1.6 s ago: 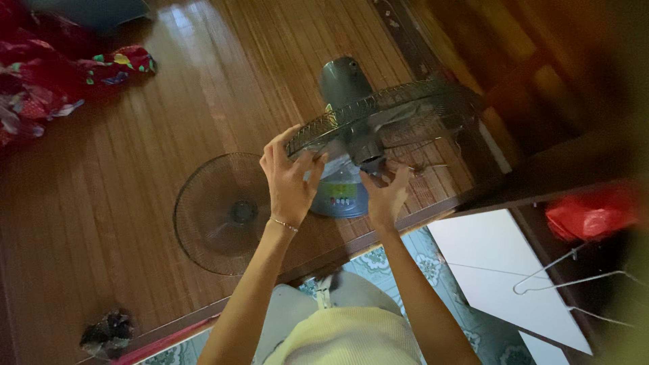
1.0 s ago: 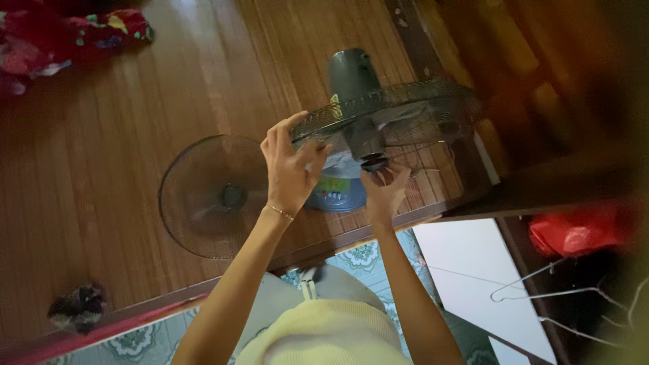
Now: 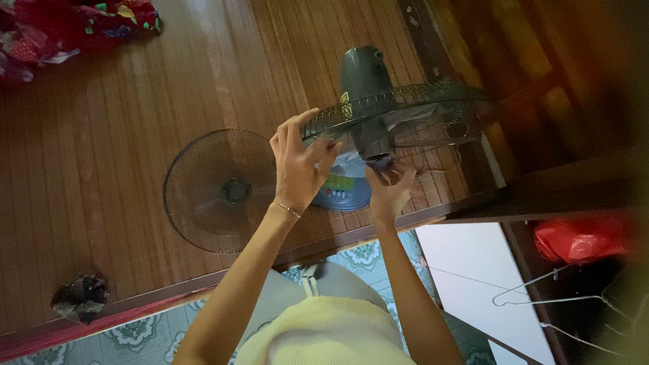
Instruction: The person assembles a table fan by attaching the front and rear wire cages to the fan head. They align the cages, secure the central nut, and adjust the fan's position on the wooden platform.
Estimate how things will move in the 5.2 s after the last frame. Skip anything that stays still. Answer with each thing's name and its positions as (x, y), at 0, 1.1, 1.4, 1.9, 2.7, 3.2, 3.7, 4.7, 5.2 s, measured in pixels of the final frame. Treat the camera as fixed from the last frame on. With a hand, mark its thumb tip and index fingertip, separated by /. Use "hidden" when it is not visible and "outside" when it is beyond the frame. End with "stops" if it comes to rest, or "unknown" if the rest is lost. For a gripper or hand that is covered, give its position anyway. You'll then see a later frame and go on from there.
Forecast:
right hand: (368, 169)/(391, 163) (395, 161)/(385, 158) (369, 169)/(393, 162) (389, 165)/(394, 165) (385, 164)/(380, 173) (385, 162)/(377, 162) (396, 162)/(387, 162) (367, 169)/(392, 164) (375, 167)/(386, 163)

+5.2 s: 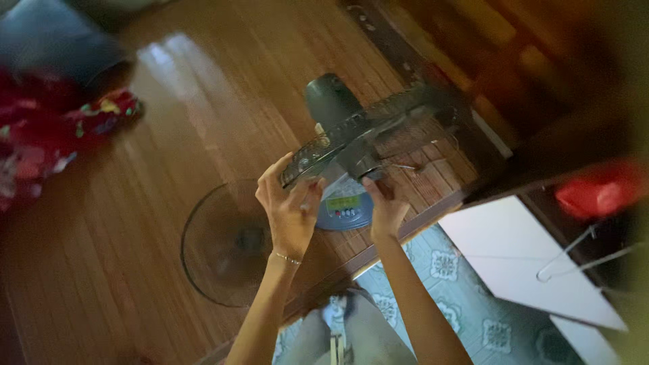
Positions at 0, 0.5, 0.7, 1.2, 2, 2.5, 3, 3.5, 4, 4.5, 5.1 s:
left hand: (321, 185)/(316, 180) (325, 183)/(317, 181) (325, 184)/(318, 183) (325, 185)/(318, 182) (321, 185)/(315, 183) (321, 183)/(314, 182) (319, 184)/(311, 179) (318, 183)/(311, 182) (318, 185)/(313, 182) (312, 169)/(302, 159) (315, 163)/(303, 126)
right hand: (366, 181)/(376, 174) (378, 181)/(388, 178) (368, 182)/(381, 172) (361, 188)/(388, 175) (386, 176)/(366, 187) (361, 183)/(383, 169) (378, 180)/(372, 182) (357, 183)/(358, 188) (357, 188)/(374, 192) (362, 176)/(367, 185) (359, 184)/(371, 189)

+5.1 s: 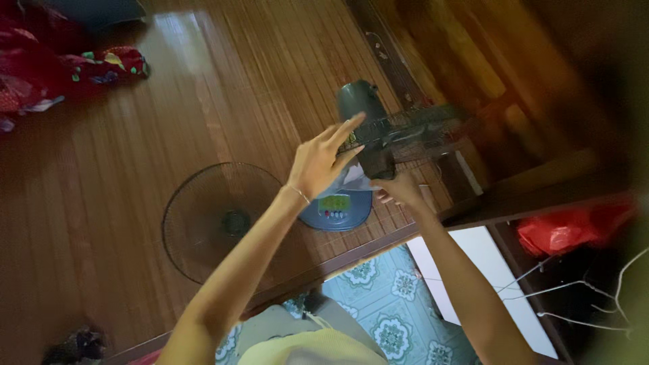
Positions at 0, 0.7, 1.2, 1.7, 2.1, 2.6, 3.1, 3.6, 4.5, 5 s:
left hand: (361, 148)/(359, 114) (337, 171)/(342, 155) (339, 170)/(342, 154) (339, 168)/(342, 153) (340, 169)/(344, 155) (345, 176)/(346, 157) (341, 171)/(340, 160) (343, 172)/(346, 161) (344, 172)/(344, 158) (336, 172)/(335, 159)

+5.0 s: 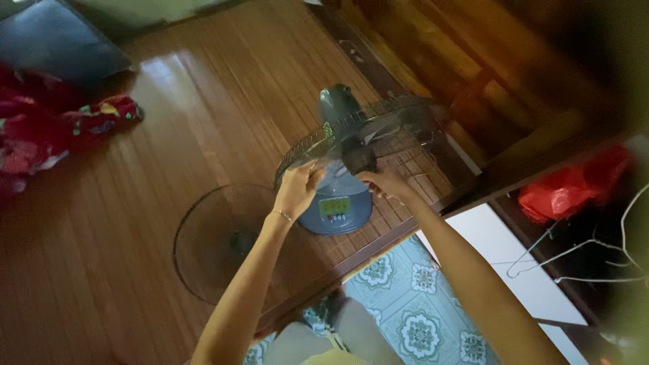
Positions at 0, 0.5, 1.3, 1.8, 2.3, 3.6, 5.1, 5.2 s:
round front wire fan cage: (238, 243) (238, 243) (238, 243) (238, 243) (238, 243) (272, 317) (424, 289) (440, 295)
left hand: (323, 173)/(321, 162) (327, 183)/(328, 174) (258, 315)/(249, 306) (235, 308)/(227, 316) (241, 305)/(243, 302) (309, 364)/(296, 354) (248, 299)/(268, 322) (245, 303)/(272, 322)
right hand: (358, 178)/(367, 188) (360, 181)/(376, 183) (319, 261)/(318, 263) (299, 242)/(309, 228) (301, 246)/(310, 249) (353, 304)/(348, 311) (543, 215)/(525, 229) (579, 236)/(560, 251)

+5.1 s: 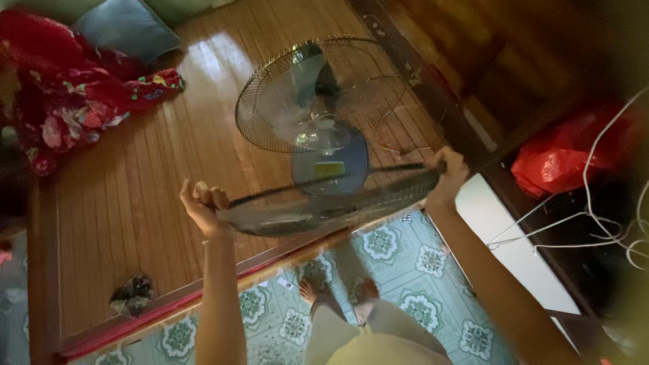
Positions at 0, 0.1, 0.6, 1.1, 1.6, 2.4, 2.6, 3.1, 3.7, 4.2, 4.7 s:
round front wire fan cage: (330, 203) (336, 206) (361, 213) (383, 208) (373, 206) (358, 183) (351, 177) (343, 157) (328, 129) (329, 118) (320, 116)
left hand: (183, 182)/(200, 204) (185, 188)/(206, 208) (215, 188)/(233, 208) (271, 194)/(277, 184) (366, 213)/(356, 218) (244, 211)/(255, 225) (240, 194)/(251, 187) (235, 172)/(243, 160) (225, 143)/(232, 136) (229, 131)/(234, 123) (217, 120)/(222, 110)
right hand: (447, 149)/(436, 164) (460, 160)/(449, 177) (486, 179)/(481, 198) (505, 173)/(491, 179) (400, 163)/(390, 173) (478, 152)/(448, 145) (465, 142)/(451, 141) (452, 126)/(445, 140) (419, 80)/(419, 95) (424, 69)/(419, 80) (421, 79)/(414, 87)

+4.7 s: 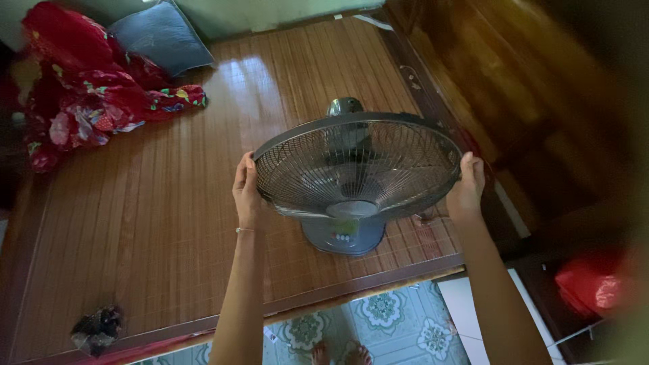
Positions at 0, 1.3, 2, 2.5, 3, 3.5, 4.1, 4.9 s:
round front wire fan cage: (356, 172) (363, 165) (361, 164) (346, 177) (349, 186) (351, 185) (351, 181) (350, 169)
left hand: (250, 163)/(256, 152) (260, 149)/(269, 144) (256, 134)/(276, 140) (250, 144)/(267, 147) (360, 159)/(347, 114) (360, 143)/(347, 128) (316, 143)/(308, 127) (270, 150)/(264, 135)
right hand: (472, 155)/(461, 160) (471, 131)/(460, 131) (475, 126)/(454, 127) (359, 145)/(375, 116) (363, 147)/(373, 125) (365, 140)/(373, 129) (417, 141)/(412, 138) (428, 246)/(416, 227)

